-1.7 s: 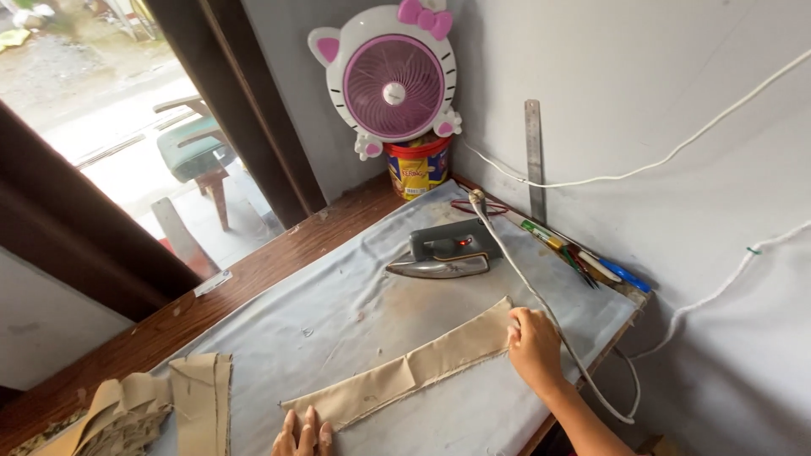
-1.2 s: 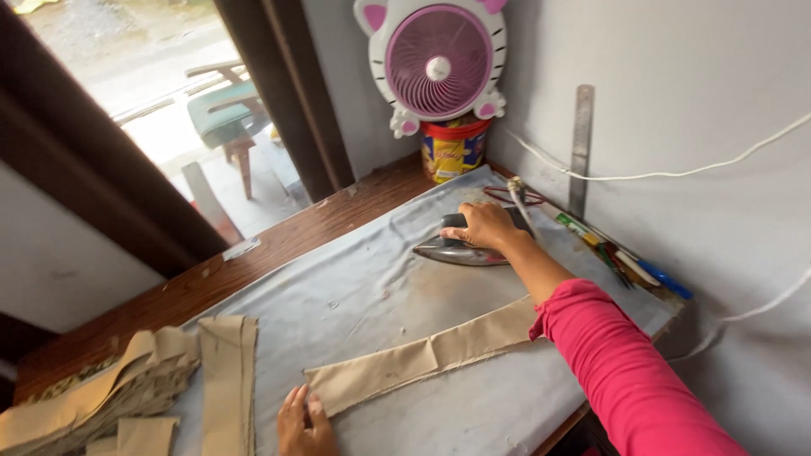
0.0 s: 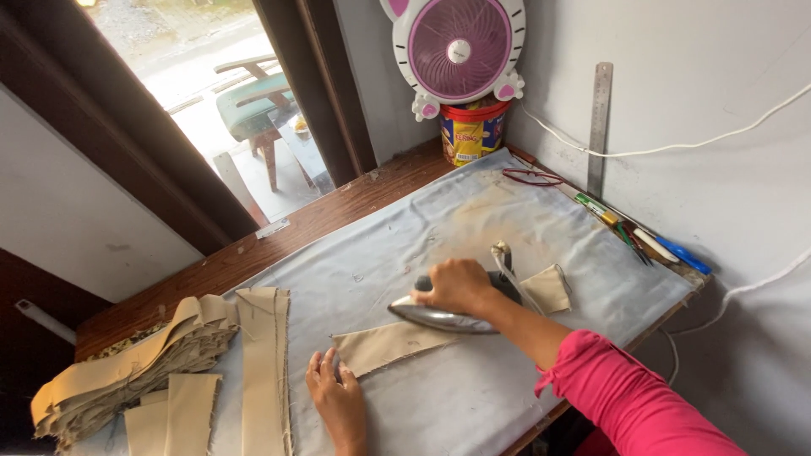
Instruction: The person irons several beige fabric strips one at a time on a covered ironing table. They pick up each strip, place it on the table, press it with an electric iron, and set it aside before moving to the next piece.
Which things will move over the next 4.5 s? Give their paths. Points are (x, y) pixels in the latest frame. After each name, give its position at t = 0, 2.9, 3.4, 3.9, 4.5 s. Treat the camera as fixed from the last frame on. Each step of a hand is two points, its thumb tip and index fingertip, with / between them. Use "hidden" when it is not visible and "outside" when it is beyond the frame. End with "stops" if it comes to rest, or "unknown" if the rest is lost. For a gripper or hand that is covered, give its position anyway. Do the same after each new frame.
dark grey electric iron: (459, 308) (524, 285) (533, 284) (524, 299) (519, 302)
left hand: (340, 368)/(332, 351) (395, 357)/(377, 335) (348, 366)/(346, 368) (358, 368)/(334, 360) (360, 371)/(331, 362)
right hand: (411, 296)/(443, 289) (482, 271)/(518, 269) (495, 261)/(518, 266) (487, 278)/(522, 282) (480, 283)/(516, 284)

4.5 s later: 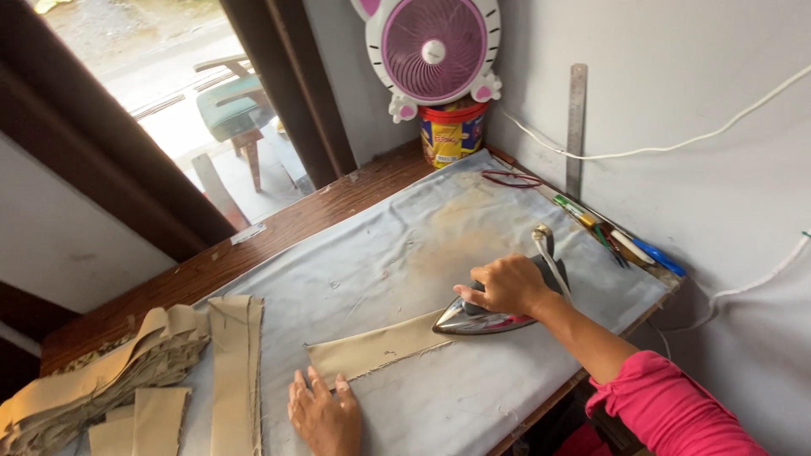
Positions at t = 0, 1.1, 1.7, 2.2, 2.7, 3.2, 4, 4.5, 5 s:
dark grey electric iron: (499, 307) (403, 335) (353, 345) (353, 359) (435, 328) (528, 293) (495, 320) (455, 329) (423, 328)
left hand: (339, 379)/(310, 369) (310, 392)/(291, 374) (276, 409)/(259, 396) (272, 420)/(251, 404) (335, 374)/(315, 356) (339, 375)/(316, 356) (326, 382)/(310, 359) (313, 392)/(301, 363) (297, 402)/(288, 375)
right hand: (460, 287)/(496, 288) (358, 322)/(396, 321) (301, 332)/(342, 332) (301, 352)/(343, 349) (387, 310)/(419, 307) (485, 263)/(513, 276) (453, 301)/(491, 305) (408, 307)/(446, 314) (376, 308)/(412, 312)

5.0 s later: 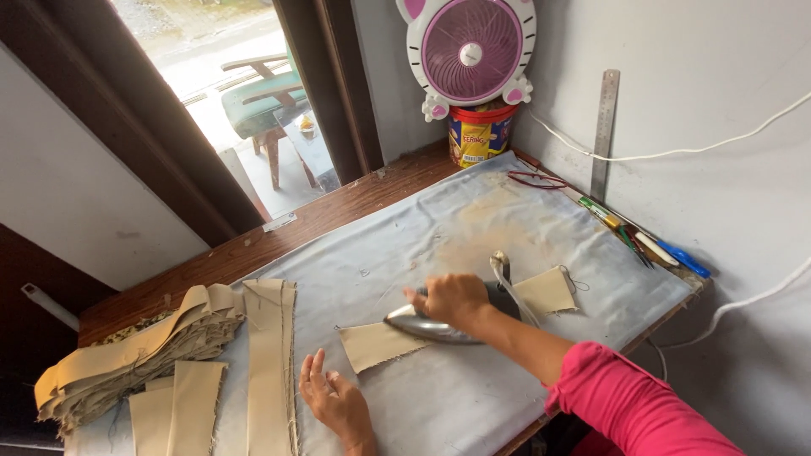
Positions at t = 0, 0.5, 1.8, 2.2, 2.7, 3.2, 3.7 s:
dark grey electric iron: (451, 315) (423, 320) (423, 327) (495, 324) (534, 295) (539, 273) (537, 271)
left hand: (329, 379)/(321, 353) (322, 381)/(314, 356) (334, 374)/(325, 352) (373, 358)/(353, 338) (372, 360)/(348, 340) (367, 358)/(338, 347) (362, 357)/(340, 345)
right hand: (407, 293)/(440, 300) (378, 297)/(414, 306) (381, 310)/(414, 309) (457, 299)/(492, 304) (495, 270)/(526, 279) (499, 248)/(529, 260) (497, 248)/(528, 260)

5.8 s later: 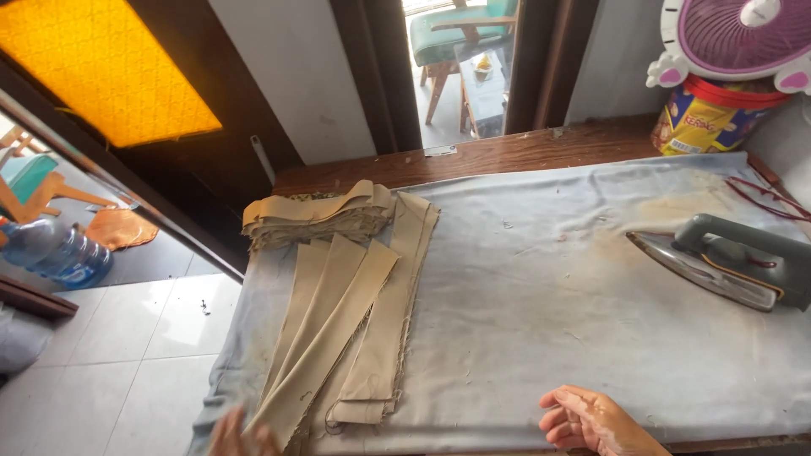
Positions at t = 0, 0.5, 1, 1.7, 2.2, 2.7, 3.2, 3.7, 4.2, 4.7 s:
beige fabric strip: (329, 339) (348, 337) (312, 334) (383, 268) stops
beige fabric strip: (388, 304) (388, 304) (388, 304) (388, 304) (397, 299) (571, 399) (584, 380) (730, 307) (611, 332) (606, 331)
left hand: (271, 407)/(262, 382) (346, 321)/(339, 317) (312, 303)/(309, 300) (306, 306)/(298, 303) (389, 328)/(374, 316) (548, 410)/(545, 394) (518, 363)/(521, 360) (598, 385)/(557, 302) (532, 339)/(531, 298) (480, 312)/(470, 291)
right hand: (558, 390)/(545, 408) (563, 396)/(551, 415) (563, 396)/(551, 414) (562, 395)/(551, 414) (562, 396)/(551, 414) (604, 346)/(541, 353) (675, 413)/(733, 378) (760, 327)/(706, 291) (708, 385)/(709, 360) (720, 239)/(752, 220)

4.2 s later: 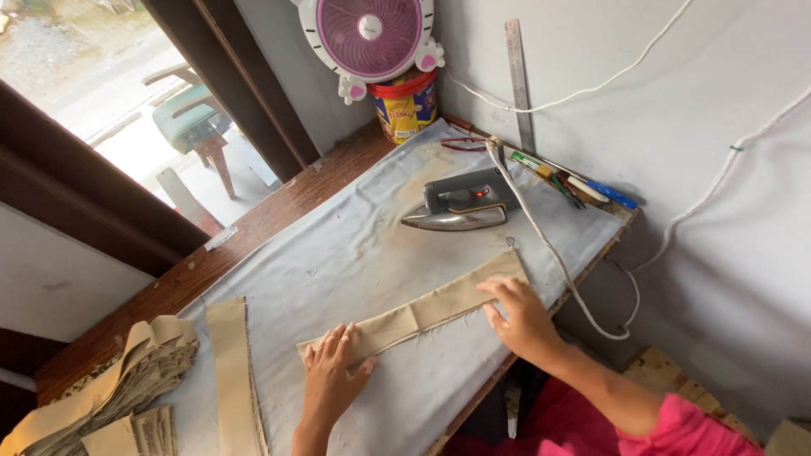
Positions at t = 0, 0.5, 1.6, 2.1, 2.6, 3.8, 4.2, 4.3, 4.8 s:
dark grey electric iron: (463, 204) (463, 204) (413, 290) (413, 292) (381, 323) (314, 349) (314, 342) (319, 347) (346, 346)
left hand: (373, 362)/(353, 328) (319, 373)/(302, 360) (307, 379)/(296, 366) (308, 381)/(290, 364) (301, 385)/(281, 368) (241, 422)/(235, 409) (238, 426)/(231, 412) (239, 429)/(231, 414) (268, 411)/(261, 391)
right hand: (489, 309)/(478, 293) (439, 200)/(449, 175) (376, 303)/(397, 276) (376, 302)/(402, 278) (341, 332)/(365, 305) (273, 361)/(299, 333) (270, 355)/(298, 329) (274, 359)/(301, 332) (301, 362)/(326, 332)

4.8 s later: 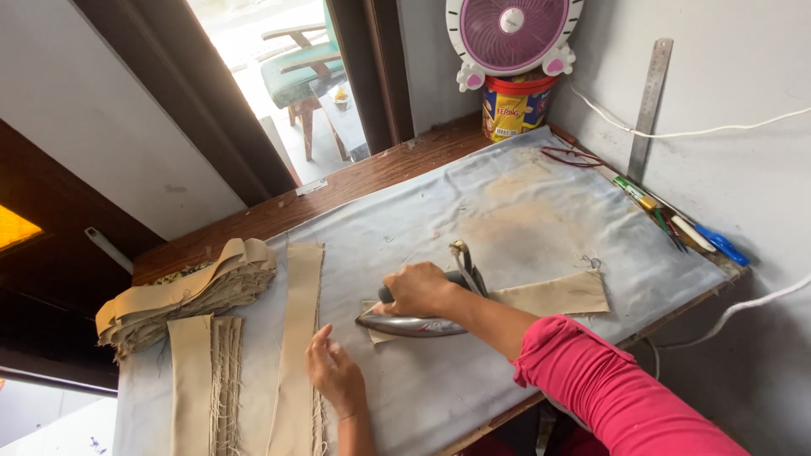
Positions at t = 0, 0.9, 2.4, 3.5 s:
dark grey electric iron: (421, 310) (572, 263) (491, 301) (453, 311)
left hand: (331, 347)/(330, 328) (378, 337)/(363, 315) (371, 341)/(353, 318) (353, 337)/(345, 320)
right hand: (375, 312)/(399, 294) (524, 252)/(557, 248) (441, 294)/(478, 288) (404, 297)/(435, 289)

